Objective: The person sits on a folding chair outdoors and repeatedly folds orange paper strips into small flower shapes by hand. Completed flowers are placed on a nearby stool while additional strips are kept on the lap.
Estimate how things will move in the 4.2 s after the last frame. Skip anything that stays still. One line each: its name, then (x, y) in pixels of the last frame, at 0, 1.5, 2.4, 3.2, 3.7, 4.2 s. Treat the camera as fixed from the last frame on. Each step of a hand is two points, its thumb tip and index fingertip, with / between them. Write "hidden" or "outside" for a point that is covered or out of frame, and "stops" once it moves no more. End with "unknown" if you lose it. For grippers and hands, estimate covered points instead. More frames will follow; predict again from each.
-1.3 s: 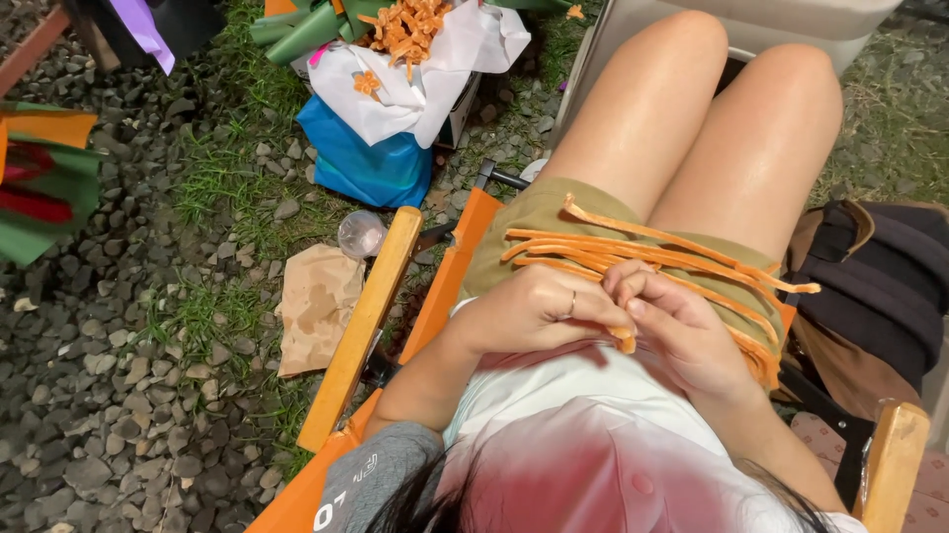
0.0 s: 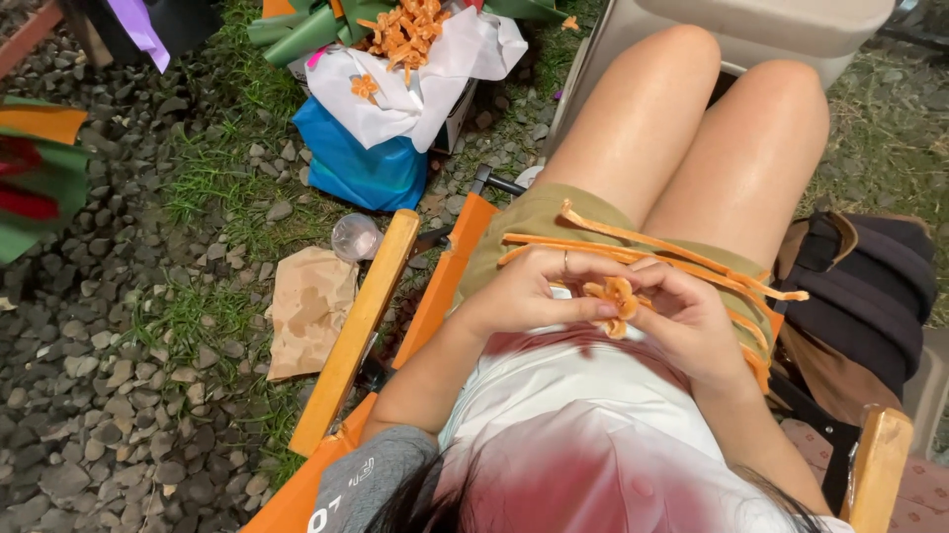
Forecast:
left hand: (613, 312)/(633, 274) (597, 269)/(595, 265) (600, 294)/(596, 284) (566, 235)/(569, 235) (640, 279)/(637, 250) (644, 263)/(652, 255)
right hand: (619, 312)/(620, 295) (844, 15)/outside (663, 316)/(667, 303) (743, 246)/(734, 242) (686, 257)/(666, 261) (682, 272)/(672, 274)

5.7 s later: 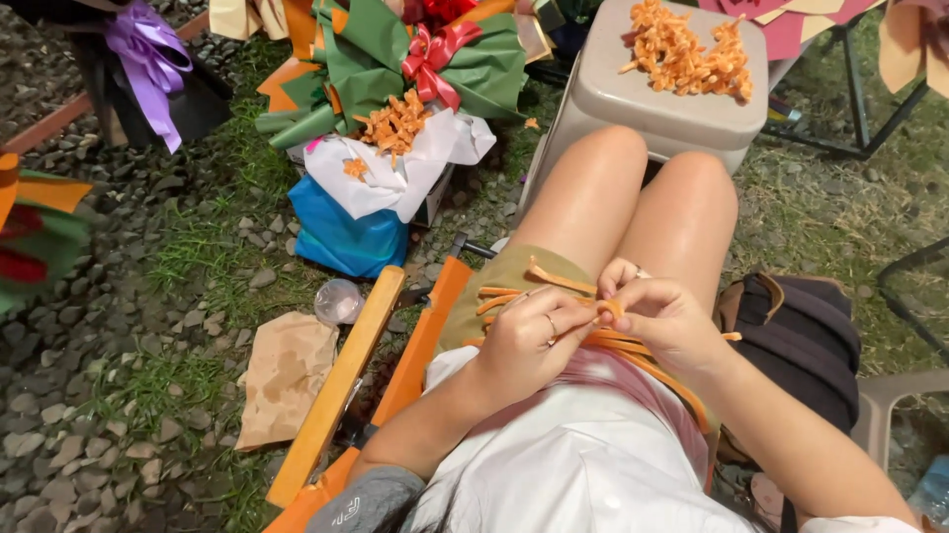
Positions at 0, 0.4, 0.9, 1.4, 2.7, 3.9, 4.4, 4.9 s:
orange craft strip: (609, 309) (606, 341) (591, 314) (597, 328) (544, 259) (553, 246) (545, 265) (553, 266)
left hand: (595, 317)/(603, 319) (603, 349)/(606, 344) (580, 324)/(582, 330) (589, 331)/(590, 332) (535, 260)/(539, 256) (548, 253)/(553, 244) (564, 266)/(565, 261) (570, 276)/(561, 280)
right hand: (610, 323)/(609, 321) (628, 309)/(619, 334) (592, 313)/(597, 325) (603, 314)/(610, 323) (566, 268)/(557, 258) (566, 249)/(564, 232) (566, 262)/(555, 242) (573, 258)/(576, 250)

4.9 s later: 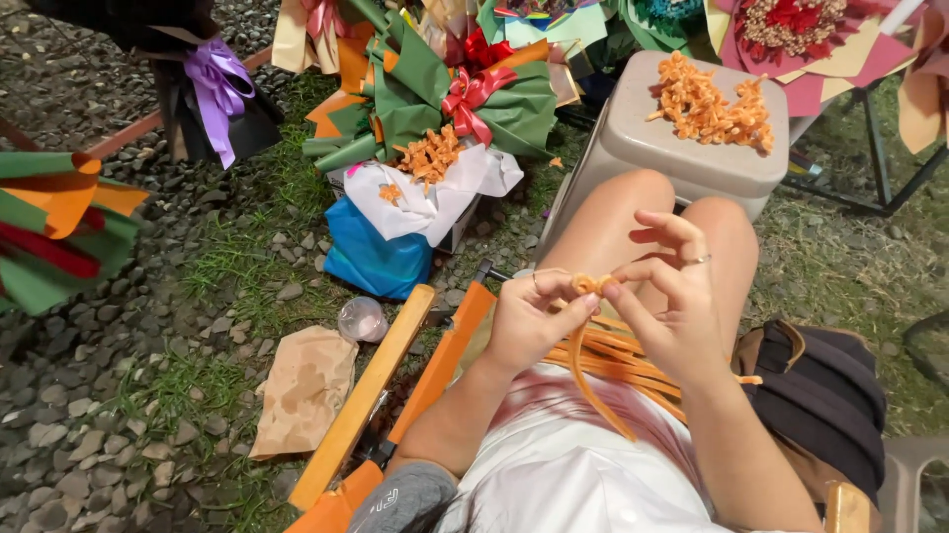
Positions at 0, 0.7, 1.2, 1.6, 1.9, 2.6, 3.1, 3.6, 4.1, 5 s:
orange craft strip: (587, 289) (623, 292) (657, 296) (623, 301) (633, 295) (625, 265) (621, 258) (624, 261) (638, 264) (620, 269)
left hand: (603, 300)/(594, 303) (632, 301)/(631, 302) (637, 301)/(651, 292) (630, 309)/(619, 307) (640, 303)/(636, 303) (625, 271)/(623, 266) (615, 265)/(615, 250) (607, 264)/(621, 254) (624, 264)/(637, 259) (631, 281)/(629, 278)
right hand: (607, 282)/(611, 275) (665, 281)/(663, 278) (667, 291)/(669, 287) (674, 298)/(673, 288) (665, 309)/(670, 282) (645, 280)/(642, 265) (647, 267)/(645, 265) (652, 269)/(651, 270) (658, 262)/(654, 249) (639, 296)/(639, 252)

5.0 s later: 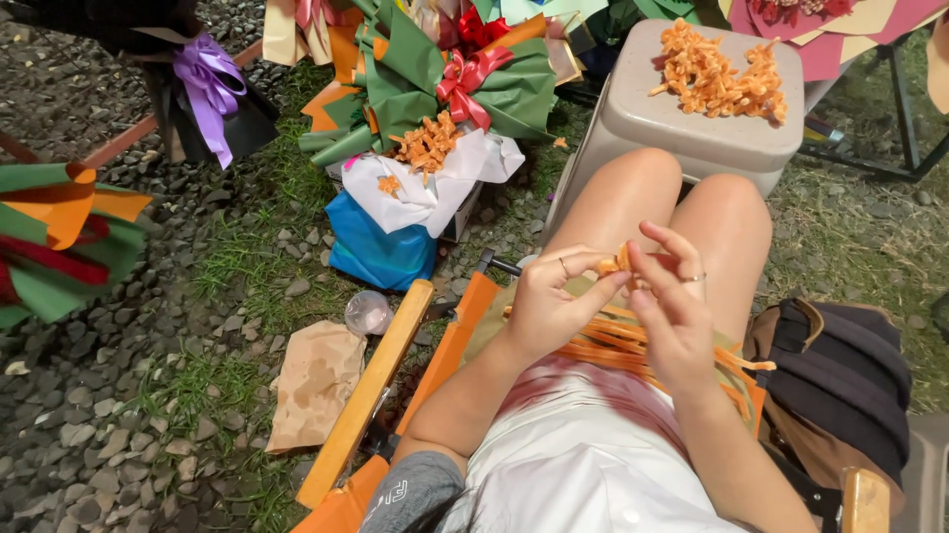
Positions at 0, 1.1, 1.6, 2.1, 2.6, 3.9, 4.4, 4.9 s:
orange craft strip: (617, 262) (637, 327) (656, 315) (633, 327) (639, 315) (645, 254) (647, 248) (644, 245)
left hand: (628, 274)/(626, 271) (641, 335)/(648, 331) (637, 312)/(631, 323) (636, 331)/(641, 330) (633, 318)/(619, 319) (643, 248)/(643, 244) (650, 247)/(650, 241) (654, 258)/(653, 251)
right hand: (637, 289)/(636, 243) (668, 327)/(656, 325) (654, 317)/(663, 314) (658, 323)/(651, 322) (647, 303)/(647, 299) (671, 263)/(711, 246) (662, 263)/(671, 255) (656, 263)/(667, 263)

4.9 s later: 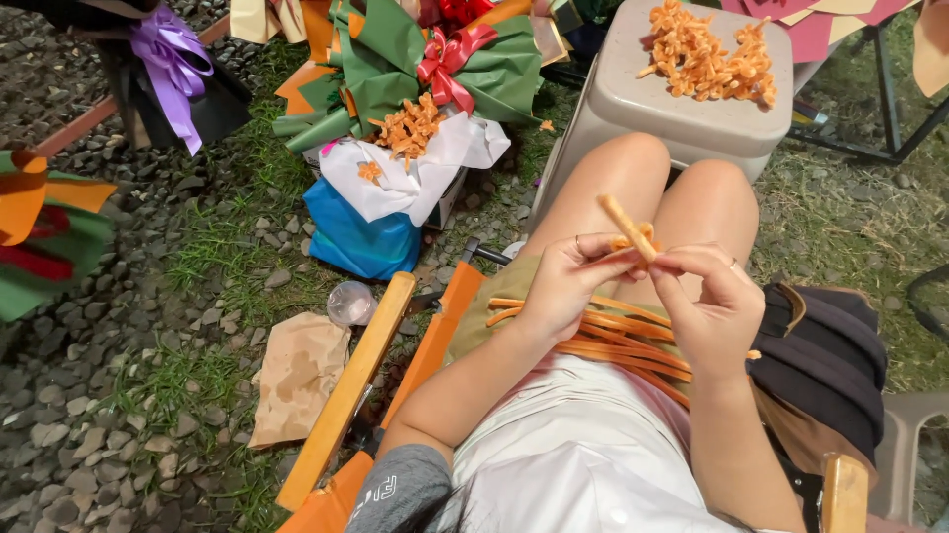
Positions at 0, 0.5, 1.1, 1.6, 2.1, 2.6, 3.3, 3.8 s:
orange craft strip: (635, 241) (626, 267) (617, 302) (629, 299) (618, 298) (638, 273) (610, 269) (610, 275)
left hand: (644, 255)/(644, 246) (595, 228)/(636, 258) (625, 304)/(612, 258) (634, 304)/(627, 285) (624, 302)/(602, 250) (614, 278)/(606, 235) (623, 281)/(623, 262) (607, 285)/(615, 266)
right hand: (647, 260)/(659, 260) (648, 275)/(644, 274) (652, 301)/(638, 295) (642, 292)/(643, 294) (642, 298)/(642, 287) (651, 271)/(649, 278) (618, 287)/(640, 261) (613, 282)/(601, 281)

